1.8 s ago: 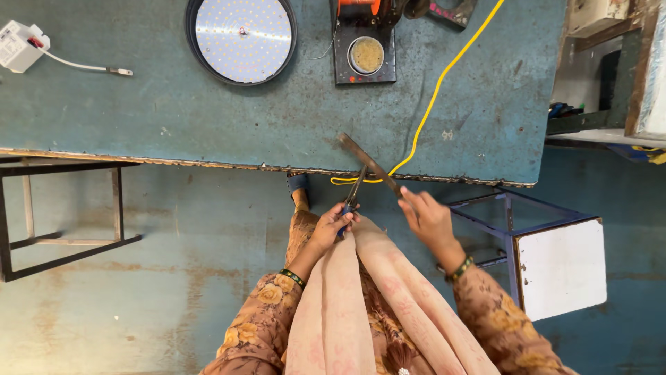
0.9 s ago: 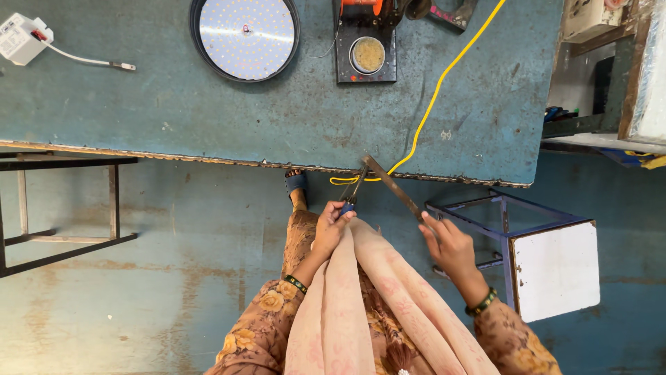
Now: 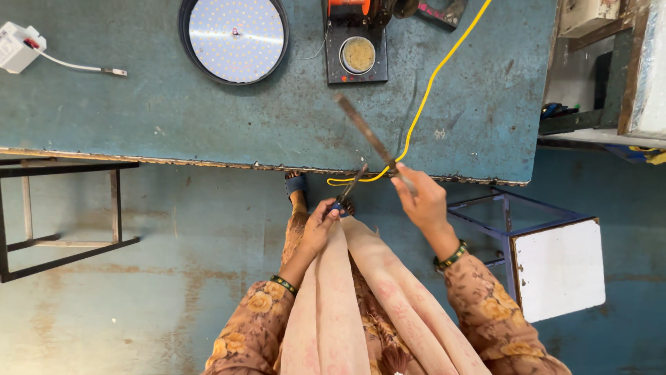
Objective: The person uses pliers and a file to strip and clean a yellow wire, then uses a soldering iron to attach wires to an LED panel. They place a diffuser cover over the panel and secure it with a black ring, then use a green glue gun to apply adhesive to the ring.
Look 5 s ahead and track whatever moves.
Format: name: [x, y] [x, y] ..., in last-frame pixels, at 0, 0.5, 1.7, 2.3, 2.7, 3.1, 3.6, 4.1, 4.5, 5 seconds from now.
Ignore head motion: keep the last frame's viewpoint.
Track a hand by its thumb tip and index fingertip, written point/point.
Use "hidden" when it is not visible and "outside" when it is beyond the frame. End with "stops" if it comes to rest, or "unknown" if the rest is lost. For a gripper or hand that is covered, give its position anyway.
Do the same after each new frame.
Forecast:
blue-handled soldering iron: [339, 203] [345, 200] [359, 189] [361, 190] [362, 189] [360, 188] [361, 191] [360, 194] [359, 189] [357, 184]
metal file with white handle: [379, 148] [424, 182] [384, 202] [398, 149] [385, 201] [386, 145] [405, 220] [402, 215] [391, 200] [412, 216]
left hand: [340, 205]/[342, 196] [350, 201]/[346, 195] [356, 185]/[370, 186] [360, 185]/[372, 184] [363, 184]/[369, 180] [360, 185]/[362, 172] [362, 187]/[363, 177] [364, 190]/[361, 183] [361, 185]/[358, 173] [360, 178]/[358, 169]
right hand: [395, 180]/[401, 166] [430, 216]/[435, 201] [396, 233]/[389, 223] [412, 181]/[404, 176] [400, 231]/[391, 225] [403, 173]/[397, 165] [412, 258]/[419, 239] [409, 254]/[417, 237] [396, 232]/[400, 215] [420, 257]/[429, 239]

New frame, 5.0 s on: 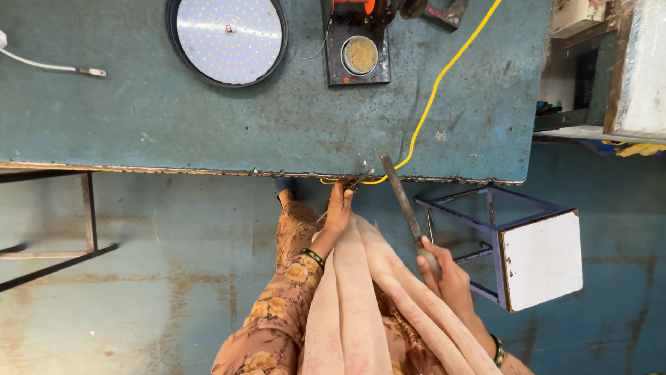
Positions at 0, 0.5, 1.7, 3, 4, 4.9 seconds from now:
blue-handled soldering iron: [351, 184] [356, 189] [354, 188] [354, 189] [343, 202] [337, 209]
metal file with white handle: [410, 217] [378, 170] [383, 160] [392, 206] [396, 208] [415, 214]
left hand: [355, 179]/[351, 168] [358, 184]/[354, 172] [357, 183]/[354, 175] [357, 183]/[357, 183] [341, 204]/[338, 192] [342, 216]/[334, 207]
right hand: [419, 257]/[427, 239] [393, 214]/[396, 197] [393, 196]/[396, 180] [402, 245]/[406, 226] [423, 233]/[411, 222] [430, 251]/[433, 232]

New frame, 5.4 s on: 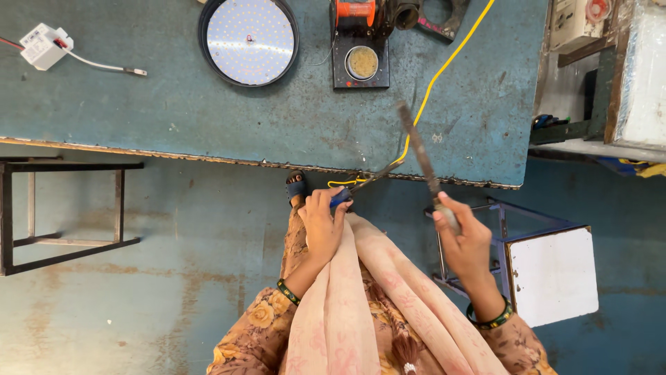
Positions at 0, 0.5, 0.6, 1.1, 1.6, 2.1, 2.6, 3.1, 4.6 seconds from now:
blue-handled soldering iron: [346, 194] [357, 190] [358, 190] [366, 186] [363, 184] [364, 183] [365, 184] [368, 189] [383, 134]
metal file with white handle: [427, 169] [463, 183] [465, 179] [439, 202] [424, 198] [424, 193] [416, 190] [434, 167] [461, 124]
left hand: [347, 202]/[340, 189] [361, 200]/[353, 185] [361, 200]/[354, 186] [369, 196]/[356, 186] [371, 194]/[354, 184] [371, 193]/[354, 182] [371, 194]/[355, 183] [375, 199]/[358, 188] [374, 137]/[393, 141]
right hand: [436, 214]/[444, 194] [460, 213]/[471, 200] [461, 211]/[472, 199] [449, 240]/[461, 232] [436, 233]/[443, 219] [436, 232]/[444, 218] [428, 230]/[434, 214] [438, 216]/[452, 198] [407, 215]/[414, 202]

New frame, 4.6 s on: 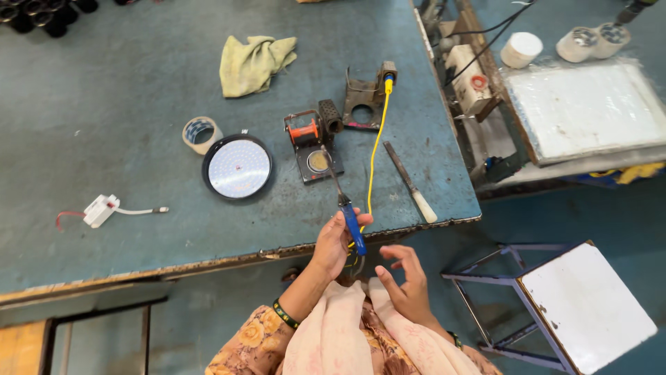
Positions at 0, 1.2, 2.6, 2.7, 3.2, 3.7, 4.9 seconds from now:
blue-handled soldering iron: [347, 208] [308, 215] [355, 140] [350, 137] [347, 141] [351, 145] [322, 212]
round LED panel in black housing: [238, 168] [238, 168] [238, 168] [238, 168] [238, 168] [238, 168] [256, 196]
left hand: [339, 212]/[357, 211] [299, 217]/[310, 223] [258, 232]/[262, 231] [258, 234]/[262, 233] [285, 234]/[288, 230] [243, 230]/[246, 227] [265, 237]/[273, 228]
right hand: [381, 266]/[385, 254] [309, 240]/[304, 237] [355, 154]/[367, 152] [349, 149]/[363, 142] [325, 161]/[342, 159] [348, 132]/[358, 137] [316, 211]/[328, 209]

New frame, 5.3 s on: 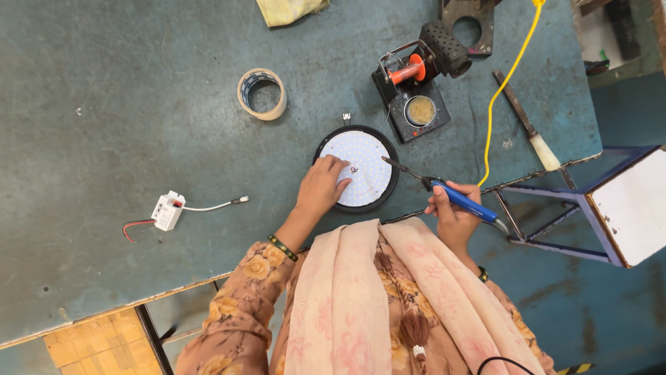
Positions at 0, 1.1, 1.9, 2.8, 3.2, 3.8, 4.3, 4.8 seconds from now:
blue-handled soldering iron: [441, 189] [423, 188] [428, 185] [415, 189] [413, 189] [413, 191] [417, 190] [448, 187]
left hand: [348, 182]/[347, 164] [353, 176]/[350, 173] [357, 176]/[354, 172] [356, 172]/[353, 170] [357, 174]/[353, 171] [356, 174]/[353, 172] [355, 173]/[352, 171] [349, 167]/[343, 162]
right hand: [437, 189]/[450, 186] [415, 189]/[428, 184] [423, 182]/[431, 181] [406, 191]/[417, 184] [403, 192]/[413, 184] [401, 193]/[412, 186] [407, 192]/[417, 184] [447, 187]/[456, 183]

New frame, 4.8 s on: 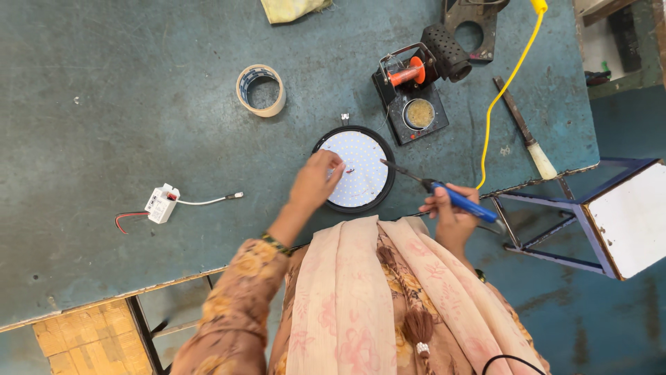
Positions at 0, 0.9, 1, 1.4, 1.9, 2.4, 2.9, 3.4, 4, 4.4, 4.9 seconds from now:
blue-handled soldering iron: [441, 191] [481, 173] [476, 178] [460, 181] [437, 191] [421, 189] [405, 194] [402, 195] [401, 196] [401, 196] [433, 189]
left hand: [344, 167]/[337, 162] [358, 193]/[356, 180] [315, 177]/[311, 171] [356, 175]/[357, 170] [351, 177]/[349, 170] [347, 176]/[346, 170] [347, 181]/[344, 176] [346, 180]/[342, 173] [346, 179]/[342, 174] [345, 177]/[342, 172] [342, 176]/[339, 169]
right hand: [440, 191]/[450, 188] [485, 170]/[489, 170] [476, 173]/[482, 172] [457, 176]/[465, 176] [435, 190]/[443, 188] [415, 188]/[425, 185] [396, 196]/[406, 190] [393, 197]/[404, 192] [392, 198]/[402, 193] [391, 199]/[402, 193] [429, 187]/[439, 185]

